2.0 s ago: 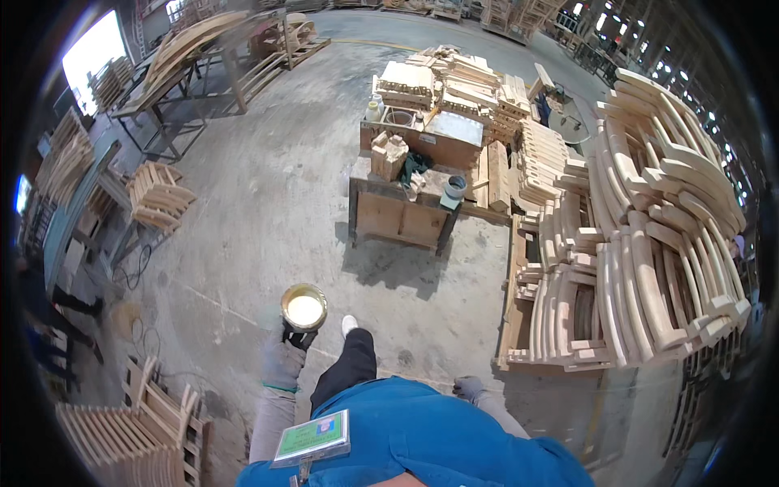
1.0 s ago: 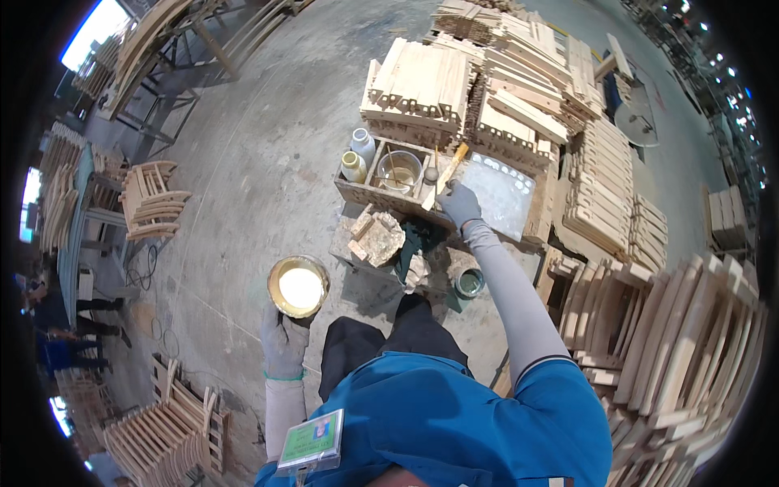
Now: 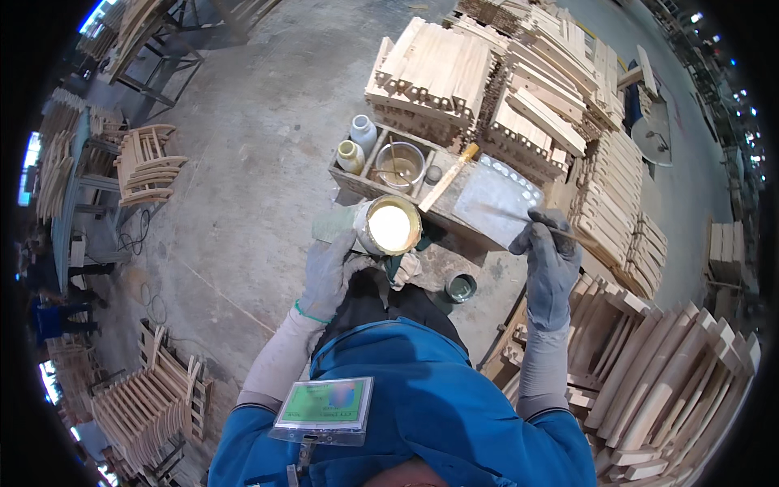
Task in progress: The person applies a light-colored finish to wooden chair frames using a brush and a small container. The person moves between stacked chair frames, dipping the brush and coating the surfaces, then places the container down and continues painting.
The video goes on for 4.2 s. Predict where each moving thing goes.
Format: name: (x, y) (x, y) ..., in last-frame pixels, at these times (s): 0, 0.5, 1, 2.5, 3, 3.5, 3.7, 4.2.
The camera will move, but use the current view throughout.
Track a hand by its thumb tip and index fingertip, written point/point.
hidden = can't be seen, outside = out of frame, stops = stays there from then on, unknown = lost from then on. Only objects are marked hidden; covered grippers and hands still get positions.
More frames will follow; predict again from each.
small cup of cream-colored liquid with flat gray tab: (389, 225) (425, 238) (447, 243) (355, 288) (272, 450) outside outside outside
thin wooden brush stick: (536, 224) (504, 249) (497, 247) hidden (289, 226) (207, 414) (214, 455) outside
left hand: (367, 259)/(359, 237) (397, 251)/(399, 237) (429, 266)/(423, 250) (344, 322)/(335, 306) (280, 467)/(276, 454) outside outside outside
right hand: (530, 227)/(525, 216) (499, 256)/(504, 244) (521, 253)/(516, 247) (545, 208)/(545, 196) (301, 231)/(289, 221) (211, 414)/(205, 409) (209, 451)/(208, 453) outside

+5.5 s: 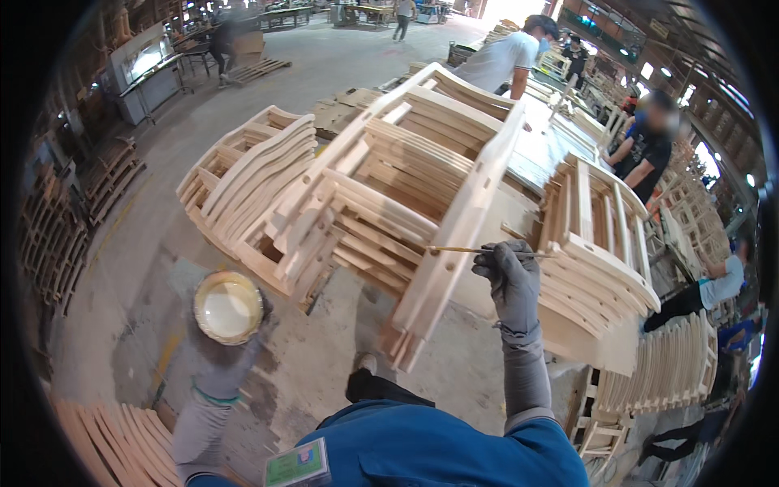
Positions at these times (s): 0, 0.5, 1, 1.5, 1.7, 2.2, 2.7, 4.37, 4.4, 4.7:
small cup of cream-colored liquid with flat gray tab: (229, 308) (312, 194) (330, 165) (326, 155) (309, 145) (278, 153) (274, 150) (316, 156) (320, 159) (346, 169)
thin wooden brush stick: (489, 251) (407, 167) (385, 150) (376, 136) (396, 101) (394, 94) (392, 102) (363, 134) (370, 140) (398, 173)
left hand: (191, 301)/(229, 280) (308, 203)/(293, 175) (306, 150)/(330, 146) (305, 143)/(331, 139) (285, 135)/(309, 130) (256, 145)/(278, 138) (258, 143)/(273, 137) (299, 152)/(314, 141) (303, 150)/(322, 142) (328, 152)/(354, 153)
right hand: (504, 249)/(499, 245) (403, 175)/(406, 160) (383, 151)/(386, 148) (389, 125)/(385, 128) (396, 93)/(397, 100) (387, 90)/(393, 96) (382, 104)/(387, 106) (367, 134)/(369, 131) (380, 135)/(380, 133) (415, 163)/(407, 167)

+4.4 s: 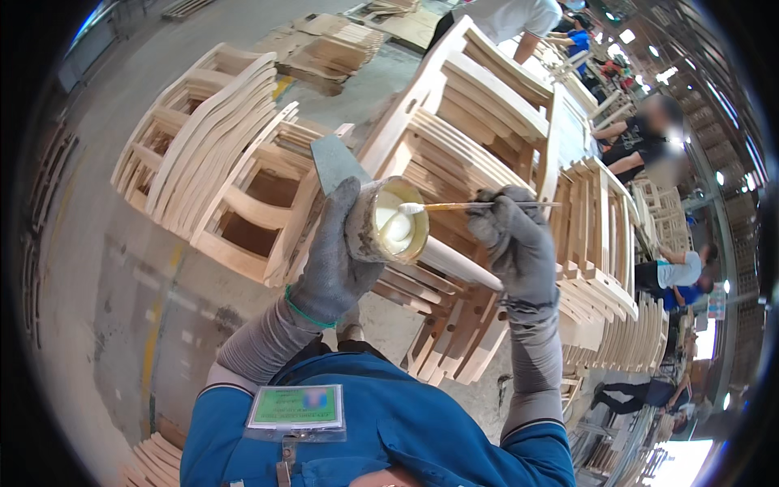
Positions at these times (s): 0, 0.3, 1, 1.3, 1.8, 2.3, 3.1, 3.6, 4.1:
small cup of cream-colored liquid with flat gray tab: (388, 220) (428, 223) (314, 165) (292, 161) (266, 153) (227, 162) (518, 449) (556, 406) (516, 301)
thin wooden brush stick: (482, 206) (488, 222) (578, 181) (568, 181) (577, 181) (552, 228) (552, 462) outside (571, 441)
left hand: (352, 200)/(382, 179) (385, 189)/(427, 192) (267, 159)/(302, 144) (251, 160)/(280, 146) (228, 150)/(260, 138) (216, 168)/(227, 142) (499, 400)/(522, 406) (545, 377)/(556, 380) (496, 282)/(496, 281)
right hand: (503, 207)/(498, 198) (507, 218)/(492, 215) (569, 178)/(575, 183) (559, 186)/(568, 187) (569, 178)/(572, 188) (550, 232)/(550, 231) (539, 452)/(544, 444) outside (557, 441)/(557, 437)

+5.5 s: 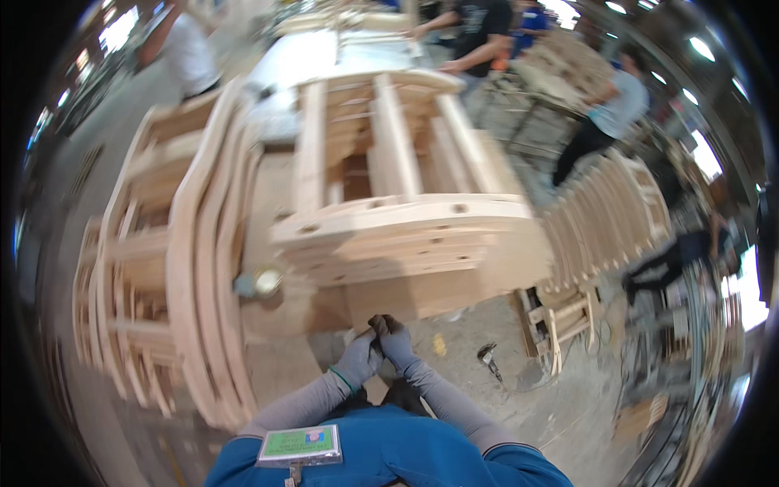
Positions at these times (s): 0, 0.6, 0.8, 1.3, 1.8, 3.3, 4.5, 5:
right hand: (376, 317)/(373, 319) (586, 336)/(577, 339) (579, 379)/(569, 383) (553, 403)/(544, 406) (479, 469)/(479, 470) outside (488, 476)/(483, 476) (599, 408)/(589, 405)

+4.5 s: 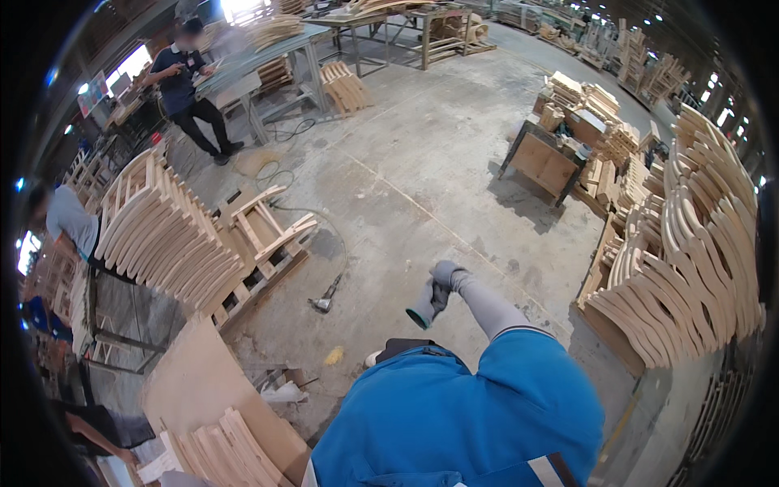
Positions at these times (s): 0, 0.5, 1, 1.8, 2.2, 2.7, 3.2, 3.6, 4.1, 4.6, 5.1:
right hand: (432, 270)/(436, 272) (284, 243)/(291, 249) (205, 321)/(218, 322) (227, 394)/(234, 387) (291, 418)/(278, 416) (317, 420)/(304, 421) (318, 427)/(310, 430) (319, 432)/(314, 436) (344, 477)/(342, 481) outside outside

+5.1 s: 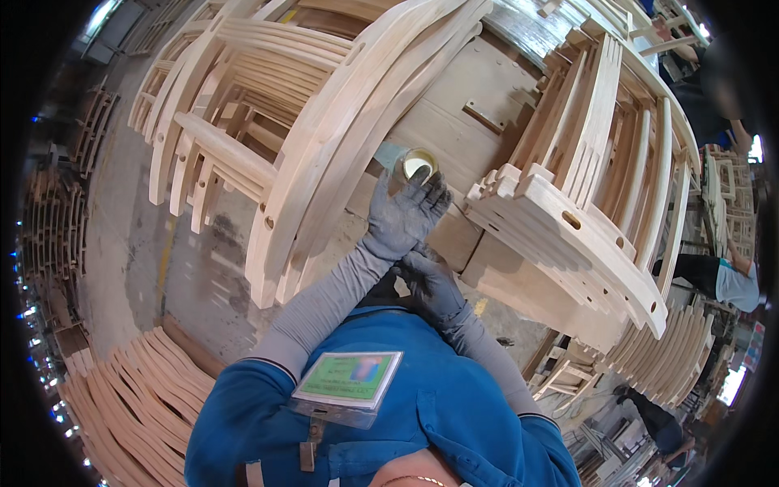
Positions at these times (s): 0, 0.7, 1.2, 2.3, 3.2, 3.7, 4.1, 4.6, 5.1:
small cup of cream-colored liquid with flat gray tab: (416, 169) (416, 169) (420, 177) (298, 428) (105, 208) (117, 208) (91, 231) (101, 232) (121, 209)
thin wooden brush stick: (450, 196) (453, 198) (450, 215) (445, 475) (115, 262) (121, 268) (111, 283) (120, 289) (225, 279)
left hand: (383, 172)/(429, 172) (388, 175)/(389, 177) (400, 164)/(405, 159) (263, 344)/(327, 339) (124, 196)/(150, 163) (137, 183)/(158, 167) (110, 211)/(134, 179) (116, 201)/(140, 187) (135, 185)/(159, 166)
right hand: (408, 255)/(400, 243) (455, 212)/(448, 214) (458, 231)/(454, 229) (444, 454)/(457, 450) (150, 311)/(140, 295) (152, 304)/(150, 307) (144, 318)/(132, 311) (141, 310)/(152, 309) (250, 268)/(265, 261)

